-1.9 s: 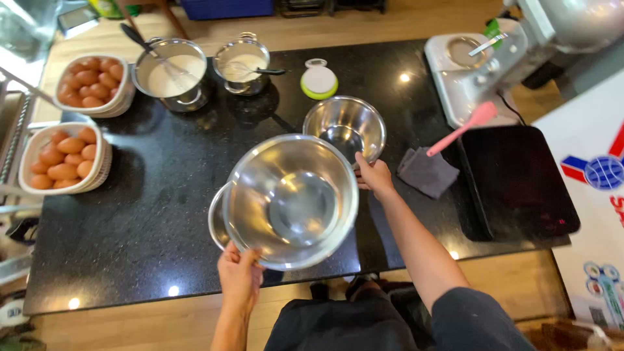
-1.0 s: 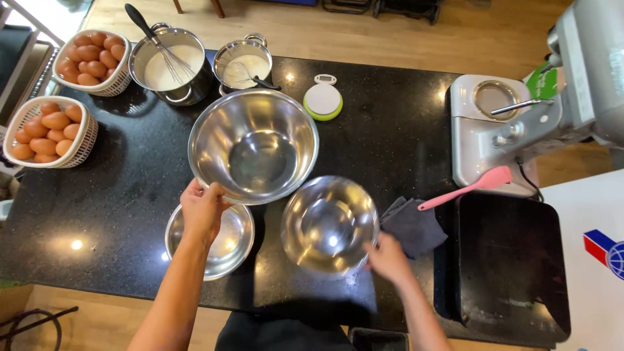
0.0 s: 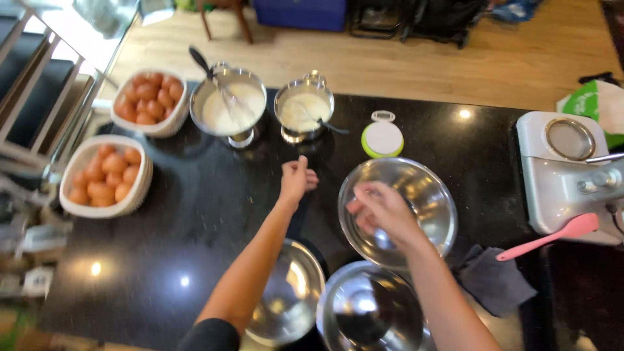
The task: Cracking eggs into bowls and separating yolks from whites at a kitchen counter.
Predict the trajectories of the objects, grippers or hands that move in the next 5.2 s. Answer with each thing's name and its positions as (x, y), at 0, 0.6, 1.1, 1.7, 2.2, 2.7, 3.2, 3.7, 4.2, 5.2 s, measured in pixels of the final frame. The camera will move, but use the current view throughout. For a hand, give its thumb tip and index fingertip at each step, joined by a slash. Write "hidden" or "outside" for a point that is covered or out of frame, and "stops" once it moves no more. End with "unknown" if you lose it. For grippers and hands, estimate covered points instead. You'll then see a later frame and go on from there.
small steel pot of milk: (304, 109) (303, 113) (382, 105) (519, 154) (516, 174) (509, 192) stops
small black-handled whisk: (318, 120) (333, 115) (415, 106) (561, 172) (550, 192) (556, 190) (555, 222) (519, 215) stops
large steel pot of milk: (229, 104) (229, 104) (229, 104) (229, 104) (229, 104) (229, 104) (229, 104) (221, 116) (215, 165) (481, 251)
large black-handled whisk: (217, 85) (217, 85) (217, 85) (217, 85) (217, 85) (217, 85) (217, 85) (209, 95) (208, 147) (563, 272)
left hand: (308, 160)/(307, 167) (292, 138)/(295, 142) (353, 126)/(356, 135) (466, 148)/(468, 161) (469, 166)/(468, 161) (436, 133)/(435, 136) (230, 146)/(241, 154) (210, 147)/(224, 156) (190, 189)/(203, 193) (396, 205)/(391, 223)
right hand: (359, 190)/(355, 190) (344, 99)/(347, 109) (427, 103)/(427, 112) (583, 168)/(561, 178) (557, 193)/(548, 196) (562, 189)/(555, 198) (573, 223)/(570, 225) (405, 171)/(408, 167) (245, 139)/(265, 126) (589, 227)/(586, 213)

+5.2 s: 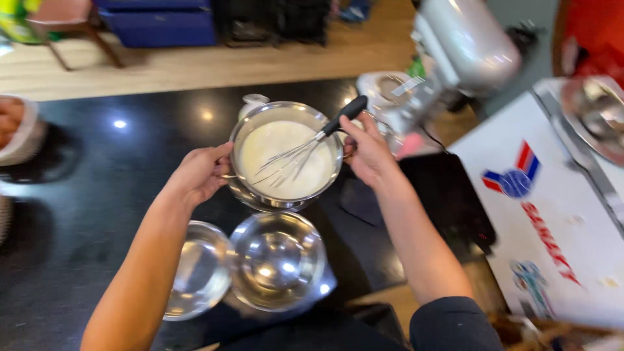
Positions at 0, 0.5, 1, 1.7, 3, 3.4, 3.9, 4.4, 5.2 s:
medium steel mixing bowl: (276, 260) (276, 260) (276, 260) (276, 260) (276, 260) (276, 260) (276, 260) (276, 260) (297, 263)
small steel mixing bowl: (190, 270) (190, 270) (190, 270) (190, 270) (190, 270) (190, 270) (190, 270) (190, 270) (173, 288)
large steel pot of milk: (287, 154) (450, 189) (445, 186) stops
large black-handled whisk: (314, 141) (491, 184) (484, 175) (508, 188) (501, 177) (508, 189) (503, 189) (490, 187) hidden
left hand: (230, 144)/(227, 156) (411, 173)/(406, 175) (413, 177)/(410, 182) (380, 237)/(375, 212) (398, 178)/(402, 185) (405, 176)/(406, 187) (403, 177)/(402, 189) (309, 206)/(298, 194) (228, 316)/(222, 292)
right hand: (344, 117)/(348, 111) (509, 171)/(513, 170) (494, 166)/(496, 163) (525, 170)/(516, 186) (527, 165)/(520, 181) (513, 166)/(511, 177) (511, 170)/(508, 186) (531, 180)/(527, 191) (328, 272)/(345, 265)

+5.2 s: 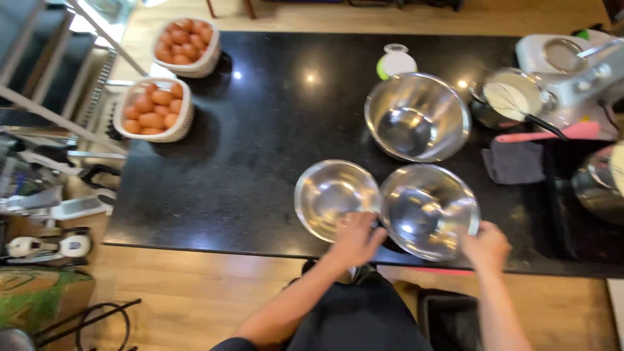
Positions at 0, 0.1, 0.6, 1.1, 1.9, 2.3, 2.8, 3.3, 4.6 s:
white basket of brown eggs: (154, 109) (154, 109) (154, 109) (171, 132) (202, 181) (226, 201) stops
white basket of brown eggs: (186, 46) (186, 46) (186, 46) (186, 46) (213, 91) (238, 124) (233, 129) stops
brown egg: hidden hidden hidden hidden hidden hidden (234, 205) (243, 203) (359, 219)
left hand: (384, 233)/(375, 214) (381, 240)/(375, 219) (217, 169)/(209, 167) (183, 150)/(169, 156) (172, 205)/(172, 183) (190, 225)/(196, 198) (195, 223)/(196, 205) (193, 223)/(182, 222) (324, 248)/(324, 238)
right hand: (459, 228)/(475, 226) (467, 228)/(480, 229) (410, 188)/(423, 182) (232, 112)/(239, 105) (241, 113)/(251, 100) (268, 143)/(277, 127) (225, 211)/(234, 199) (237, 213)/(248, 193) (358, 230)/(360, 209)

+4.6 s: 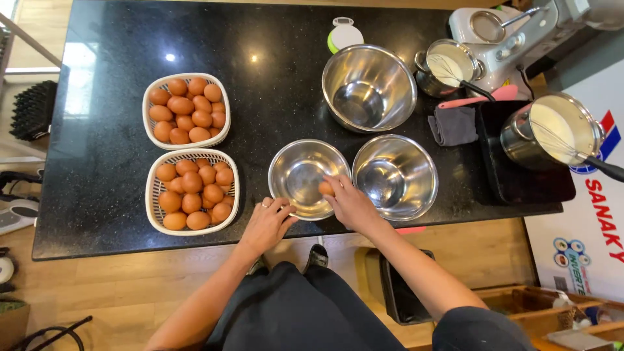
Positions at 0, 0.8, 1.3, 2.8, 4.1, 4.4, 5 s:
brown egg: (327, 187) (312, 182) (309, 184) (313, 175) (311, 170) (304, 169) (314, 173)
left hand: (295, 219)/(295, 210) (309, 190)/(304, 175) (305, 188)/(300, 178) (297, 178)/(298, 166) (301, 174)/(299, 162) (296, 174)/(293, 161) (307, 180)/(305, 163)
right hand: (326, 198)/(326, 178) (312, 190)/(313, 173) (310, 191)/(312, 175) (334, 173)/(329, 164) (321, 165)/(321, 158) (326, 167)/(330, 163) (324, 164)/(318, 163)

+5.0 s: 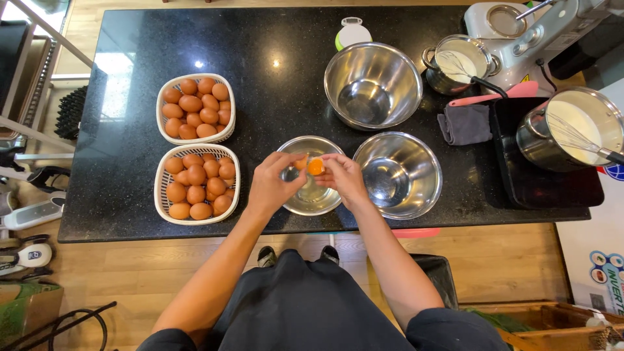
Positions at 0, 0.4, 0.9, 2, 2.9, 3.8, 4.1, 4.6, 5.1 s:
brown egg: (313, 167) (315, 163) (309, 164) (309, 167) (310, 162) (302, 164) stops
left hand: (303, 171)/(302, 154) (301, 169)/(298, 153) (302, 170)/(297, 157) (301, 173)/(296, 157) (299, 168)/(293, 156) (294, 170)/(289, 159) (291, 170)/(288, 158) (293, 171)/(288, 155) (299, 172)/(295, 157)
right hand: (326, 159)/(320, 158) (331, 156)/(326, 155) (319, 156)/(322, 155) (324, 159)/(316, 160) (327, 154)/(320, 149) (308, 155)/(313, 151) (313, 154)/(318, 150) (320, 156)/(316, 155) (320, 160)/(313, 159)

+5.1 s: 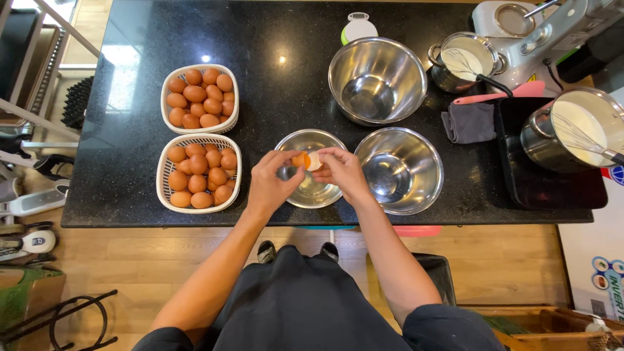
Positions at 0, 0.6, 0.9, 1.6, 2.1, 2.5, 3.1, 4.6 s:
brown egg: (306, 160) (306, 161) (310, 158) (307, 161) (311, 161) (333, 155) (372, 164) hidden
left hand: (301, 167)/(297, 151) (293, 168)/(287, 153) (292, 162)/(287, 150) (295, 166)/(290, 155) (295, 166)/(290, 157) (302, 166)/(297, 157) (360, 160)/(355, 148) (229, 177)/(225, 160)
right hand: (323, 155)/(316, 154) (320, 153)/(313, 152) (326, 151)/(320, 149) (319, 152)/(313, 150) (324, 152)/(316, 151) (345, 148)/(337, 146) (391, 157)/(393, 156) (330, 179)/(328, 174)

